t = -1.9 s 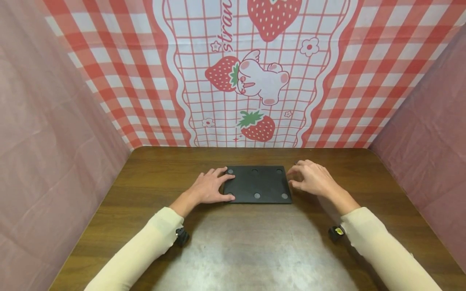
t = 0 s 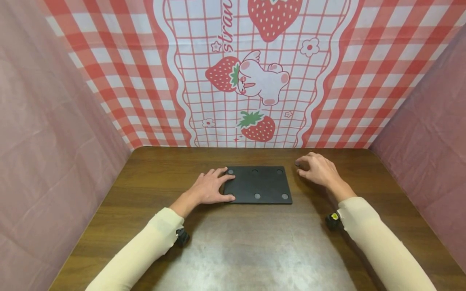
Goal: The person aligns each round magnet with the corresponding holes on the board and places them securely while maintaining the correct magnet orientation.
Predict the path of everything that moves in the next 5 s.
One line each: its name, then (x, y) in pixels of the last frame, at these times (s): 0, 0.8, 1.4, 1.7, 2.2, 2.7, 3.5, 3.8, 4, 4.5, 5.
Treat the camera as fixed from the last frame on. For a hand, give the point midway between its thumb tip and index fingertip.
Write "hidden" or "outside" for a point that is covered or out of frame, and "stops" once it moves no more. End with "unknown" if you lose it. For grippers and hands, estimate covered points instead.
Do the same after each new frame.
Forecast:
small round gray magnet: (297, 166) (297, 166) (297, 166) (297, 166) (297, 165) (297, 166) (296, 165) (296, 165) (295, 165) (290, 164) (286, 165)
right hand: (300, 166) (300, 163) (300, 163) (300, 164) (300, 164) (301, 166) (300, 166) (299, 166) (298, 166) (294, 165) (289, 166)

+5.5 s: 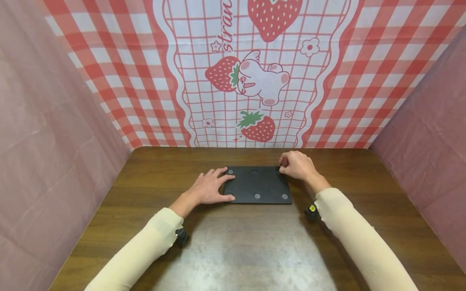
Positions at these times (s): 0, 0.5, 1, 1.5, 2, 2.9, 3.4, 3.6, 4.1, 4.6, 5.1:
small round gray magnet: (281, 166) (275, 168) (270, 168) (265, 170) (261, 169) (256, 171) stops
right hand: (284, 167) (278, 168) (273, 169) (268, 169) (264, 169) (259, 170) stops

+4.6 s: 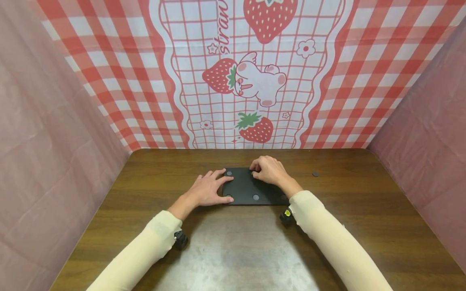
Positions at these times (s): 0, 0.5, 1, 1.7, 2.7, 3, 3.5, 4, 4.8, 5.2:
right hand: (256, 171) (258, 171) (261, 171) (268, 172) (281, 171) (285, 170) (291, 170) (297, 172) (308, 170) (310, 172)

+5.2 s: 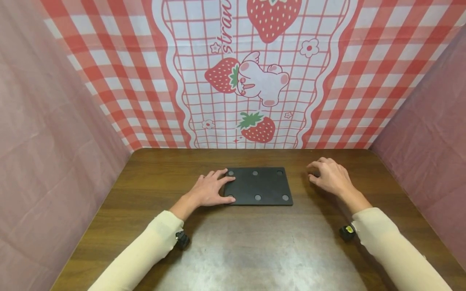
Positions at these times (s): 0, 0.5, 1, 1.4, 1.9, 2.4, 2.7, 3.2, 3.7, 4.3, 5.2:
small round gray magnet: hidden hidden hidden hidden (317, 175) (316, 176) (316, 176) (315, 176) (314, 174) (310, 171) (301, 171)

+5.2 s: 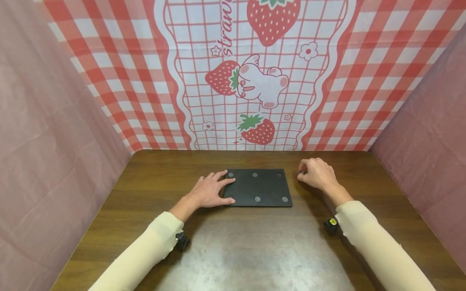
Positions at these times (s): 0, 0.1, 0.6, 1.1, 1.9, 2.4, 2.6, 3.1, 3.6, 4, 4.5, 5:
small round gray magnet: (301, 172) (299, 173) (294, 172) (291, 173) (283, 170) (280, 172) stops
right hand: (304, 173) (303, 173) (298, 172) (294, 173) (287, 171) (283, 172) stops

